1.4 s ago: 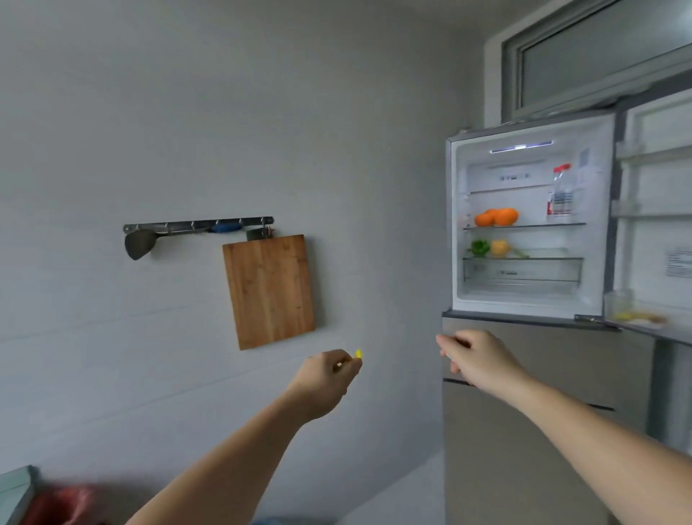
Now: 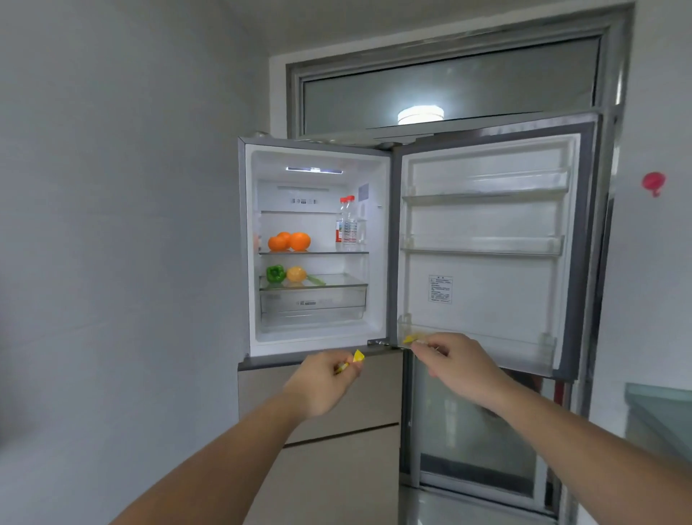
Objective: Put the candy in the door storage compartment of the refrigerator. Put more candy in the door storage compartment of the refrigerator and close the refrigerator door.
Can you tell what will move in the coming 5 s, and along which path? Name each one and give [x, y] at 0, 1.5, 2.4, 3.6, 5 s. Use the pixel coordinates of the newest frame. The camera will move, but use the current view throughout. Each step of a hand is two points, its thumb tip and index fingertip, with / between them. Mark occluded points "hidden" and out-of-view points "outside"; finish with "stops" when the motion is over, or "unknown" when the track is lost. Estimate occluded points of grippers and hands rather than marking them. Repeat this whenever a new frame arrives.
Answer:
yellow wrapped candy: [351, 362] [434, 305] [441, 335] [430, 324] hidden
light blue wrapped candy: hidden [466, 310] [456, 332] [439, 325] hidden
left hand: [360, 360]/[351, 379] [440, 308]/[437, 311] [452, 332]/[443, 333] [499, 338]/[515, 334] unknown
right hand: [414, 342]/[440, 365] [473, 307]/[466, 314] [460, 334]/[463, 330] [535, 349]/[548, 342] unknown

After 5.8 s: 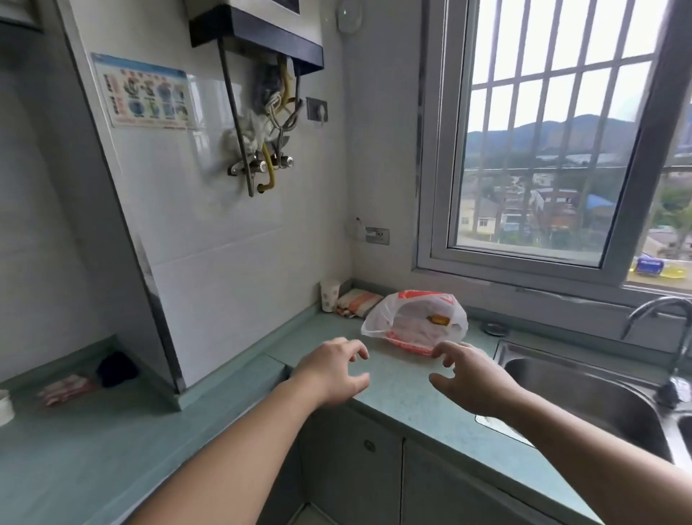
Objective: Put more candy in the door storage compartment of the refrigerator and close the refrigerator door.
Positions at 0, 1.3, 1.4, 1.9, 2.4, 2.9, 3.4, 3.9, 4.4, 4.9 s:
gold wrapped candy: hidden hidden hidden hidden hidden [417, 324] [409, 318] [421, 283] [413, 268] [456, 240]
gold wrapped candy: [438, 319] [438, 319] [438, 319] [440, 321] [443, 324] [435, 323] [426, 309] [435, 284] [431, 274] [505, 235]
white and red plastic bag: [416, 322] [416, 322] [416, 322] [425, 328] [430, 331] [418, 325] [413, 321] [412, 303] stops
left hand: [371, 371]/[369, 352] [403, 323]/[404, 319] [409, 323]/[410, 318] [432, 321]/[434, 319] [440, 325]/[444, 321] [421, 324]/[422, 323] [410, 320]/[413, 312] [426, 281]/[422, 288] [414, 266]/[409, 277] [463, 241]/[460, 245]
right hand: [426, 370]/[426, 350] [428, 315]/[432, 311] [435, 315]/[434, 312] [432, 306]/[432, 306] [445, 319]/[440, 322] [432, 321]/[433, 322] [421, 308]/[420, 311] [430, 283]/[435, 296] [436, 272]/[431, 283] [508, 238]/[503, 246]

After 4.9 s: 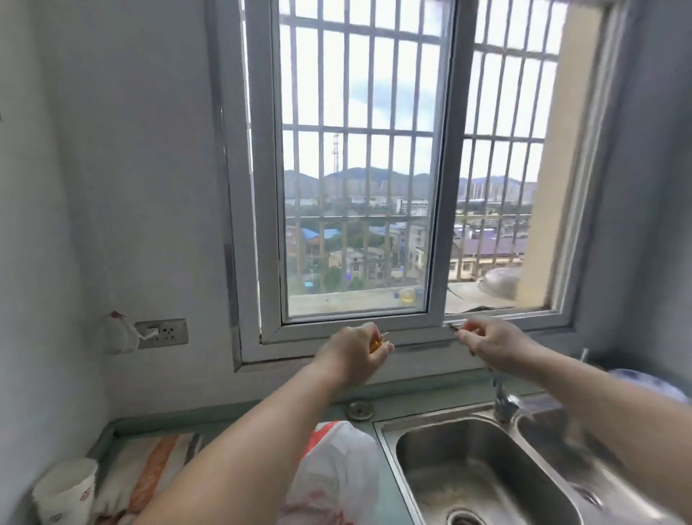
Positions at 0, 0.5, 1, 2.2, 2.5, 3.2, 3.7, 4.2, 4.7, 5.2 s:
gold wrapped candy: [376, 343] outside hidden hidden hidden hidden hidden hidden hidden hidden
gold wrapped candy: [460, 328] outside hidden hidden hidden hidden hidden hidden hidden hidden
left hand: [394, 345]/[380, 347] outside unknown
right hand: [456, 329]/[456, 342] outside unknown

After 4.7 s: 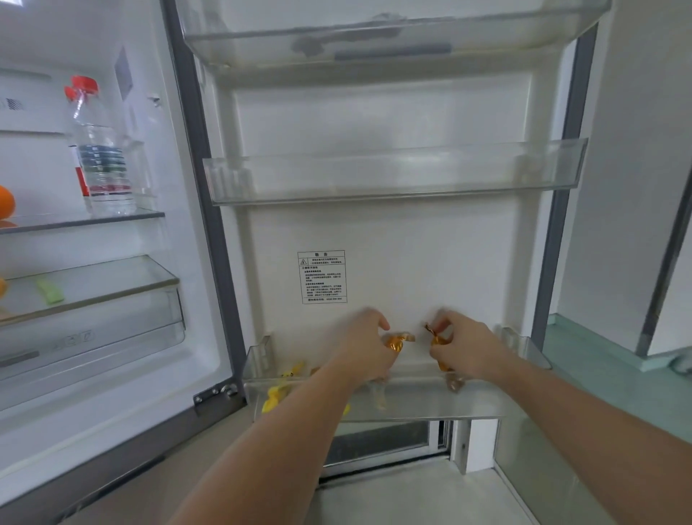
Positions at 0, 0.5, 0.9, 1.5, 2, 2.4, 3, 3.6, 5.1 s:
gold wrapped candy: [395, 344] [396, 366] [402, 383] hidden hidden hidden hidden hidden hidden
gold wrapped candy: [442, 349] [440, 370] [435, 392] [435, 392] hidden hidden hidden hidden hidden
refrigerator door: [389, 195] [389, 195] [389, 195] [389, 195] [391, 196] [375, 208] [322, 230] outside outside
left hand: [399, 340]/[391, 324] [403, 356]/[410, 360] [395, 348]/[404, 347] [420, 390]/[412, 387] [479, 515]/[466, 471] outside unknown
right hand: [436, 350]/[434, 336] [424, 356]/[428, 348] [433, 349]/[432, 353] [480, 358]/[480, 358] [631, 413]/[640, 354] outside unknown

